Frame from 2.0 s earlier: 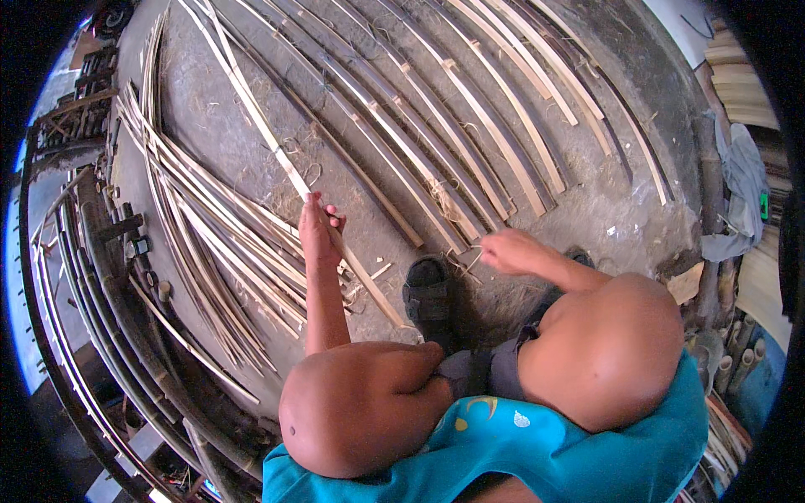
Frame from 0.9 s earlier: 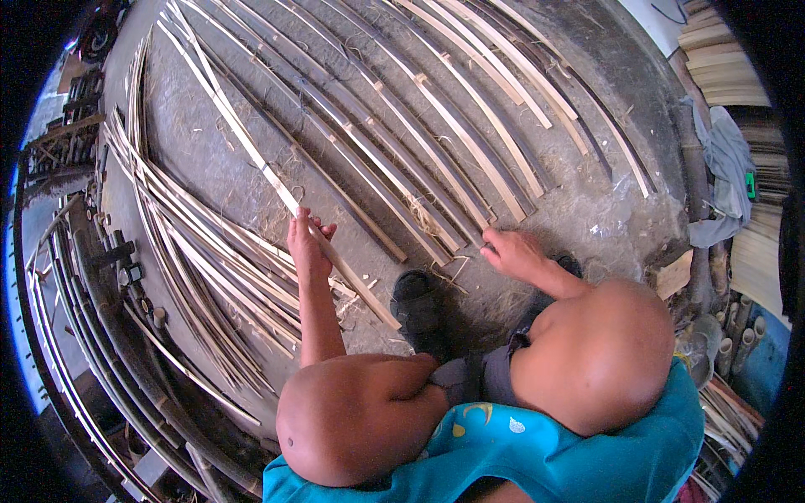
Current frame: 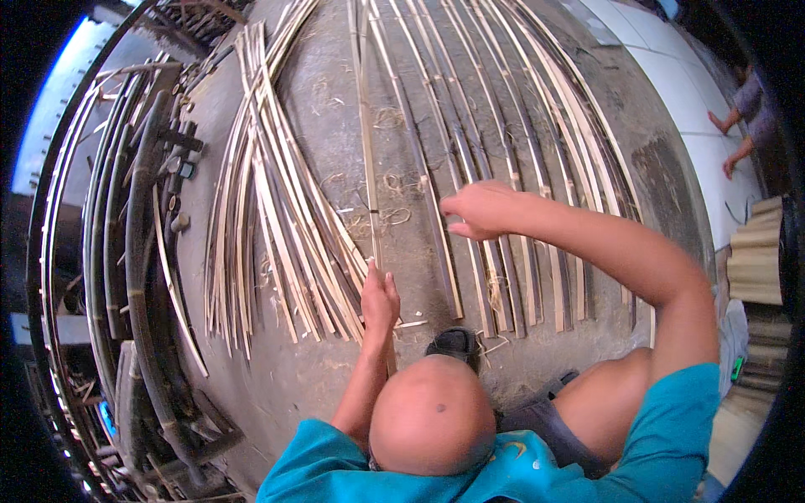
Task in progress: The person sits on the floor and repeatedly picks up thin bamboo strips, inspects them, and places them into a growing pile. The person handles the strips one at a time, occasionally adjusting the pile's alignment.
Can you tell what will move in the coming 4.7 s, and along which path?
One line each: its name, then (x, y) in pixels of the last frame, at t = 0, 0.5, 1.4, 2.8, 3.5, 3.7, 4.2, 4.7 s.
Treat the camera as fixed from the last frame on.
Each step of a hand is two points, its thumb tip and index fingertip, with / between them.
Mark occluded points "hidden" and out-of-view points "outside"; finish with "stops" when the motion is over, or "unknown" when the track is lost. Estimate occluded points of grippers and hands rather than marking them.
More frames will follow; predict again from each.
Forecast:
bundle of pale bamboo strips: (372, 207) (389, 205) (388, 198) (404, 156) (426, 172) (428, 169) (427, 167) (423, 162)
left hand: (388, 275)/(376, 264) (392, 307)/(378, 281) (397, 316)/(383, 294) (405, 167)/(420, 168) (415, 181)/(425, 183) (416, 184)/(428, 185) (420, 183)/(428, 186) (422, 194)/(428, 195)
right hand: (456, 231)/(457, 215) (395, 210)/(396, 211) (383, 215)/(388, 218) (425, 264)/(442, 278) (445, 268)/(440, 264) (454, 266)/(445, 264) (443, 266)/(441, 258) (438, 267)/(434, 270)

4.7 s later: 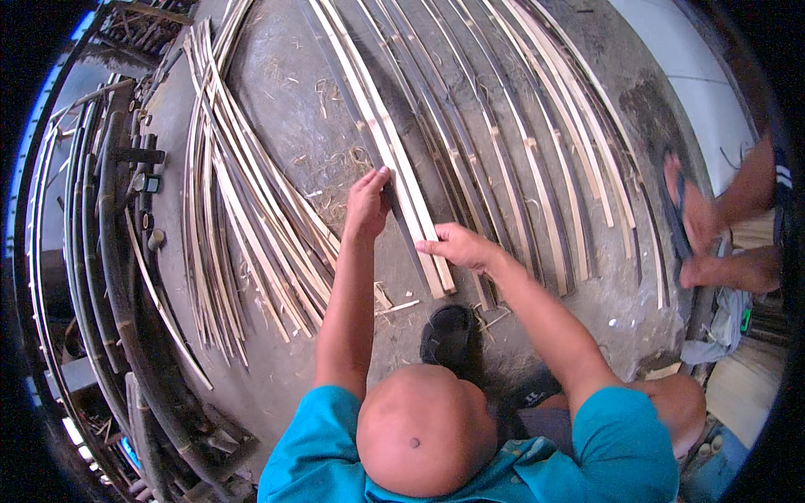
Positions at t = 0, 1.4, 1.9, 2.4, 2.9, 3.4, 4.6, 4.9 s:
bundle of pale bamboo strips: (381, 132) (367, 116) (334, 120) (346, 119) (346, 109) (192, 148) hidden hidden
left hand: (386, 168)/(394, 167) (188, 282)/(188, 281) (316, 193)/(319, 188) (257, 216)/(269, 213) (285, 195)/(276, 196) (222, 218)/(223, 215) (403, 229)/(399, 227) (427, 226)/(411, 225)
right hand: (417, 245)/(414, 248) (423, 246)/(424, 250) (379, 265)/(380, 270) (385, 261)/(384, 264) (381, 265)/(383, 269) (372, 257)/(379, 269) (463, 214)/(467, 219) (462, 248)/(477, 240)

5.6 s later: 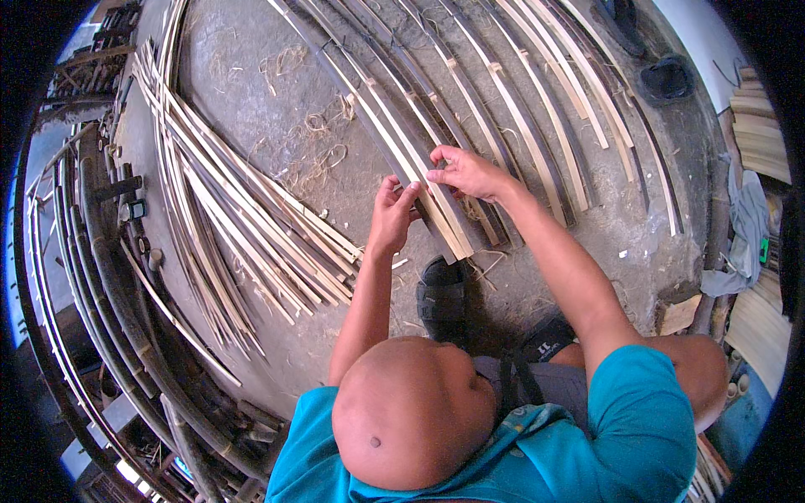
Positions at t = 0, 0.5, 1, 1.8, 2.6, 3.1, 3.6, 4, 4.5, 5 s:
bundle of dark-skinned bamboo strips: (355, 101) (340, 104) (331, 107) (305, 149) (266, 121) (271, 148) (278, 121) (271, 119) (262, 132) (193, 176)
bundle of dark-edged bamboo strips: (380, 96) (362, 92) (359, 92) (345, 78) stops
left hand: (414, 185)/(412, 178) (414, 185)/(417, 178) (413, 190)/(414, 181) (383, 233)/(389, 240) (391, 327)/(395, 333) (346, 237)/(352, 239) (282, 250)/(295, 251) (243, 232)/(255, 234) (322, 190)/(328, 191) (180, 257)/(175, 261)
right hand: (428, 175)/(433, 171) (418, 178)/(425, 175) (413, 183)/(422, 175) (415, 164)/(425, 154) (254, 171)/(266, 173) (329, 158)/(338, 163) (351, 195)/(355, 201) (346, 193)/(351, 199) (335, 217)/(341, 215) (297, 248)/(321, 244)

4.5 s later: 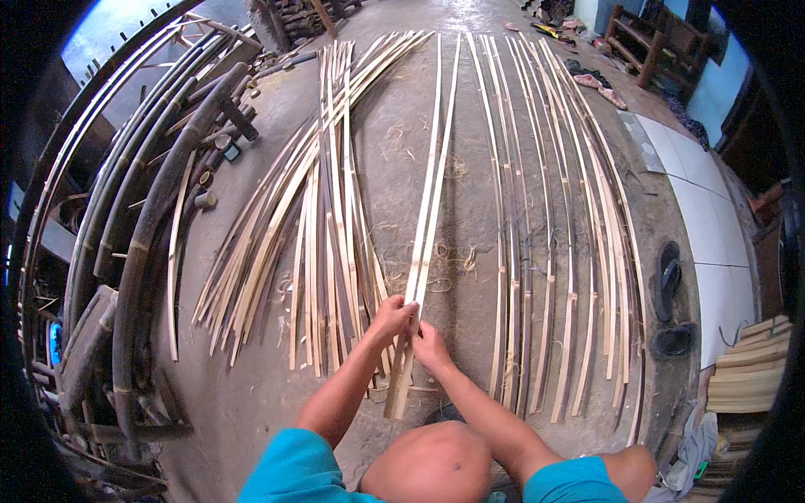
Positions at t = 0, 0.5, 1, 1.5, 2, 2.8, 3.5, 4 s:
bundle of dark-skinned bamboo strips: (425, 233) (387, 220) (351, 202) hidden hidden hidden hidden hidden
bundle of dark-edged bamboo strips: (502, 251) (502, 251) (502, 251) (502, 251) (499, 267) (435, 282) (456, 266) (450, 255)
left hand: (415, 301)/(414, 304) (253, 235)/(244, 232) (355, 281)/(353, 277) (415, 292)/(408, 280) (478, 324)/(481, 329) (402, 399)/(406, 401) (439, 319)/(441, 320) (438, 336)/(438, 331)
right hand: (407, 326)/(409, 327) (387, 328)/(398, 338) (355, 300)/(360, 309) (497, 320)/(507, 323) (473, 332)/(473, 332) (421, 245)/(431, 250) (449, 314)/(442, 325) (434, 313)/(429, 318)

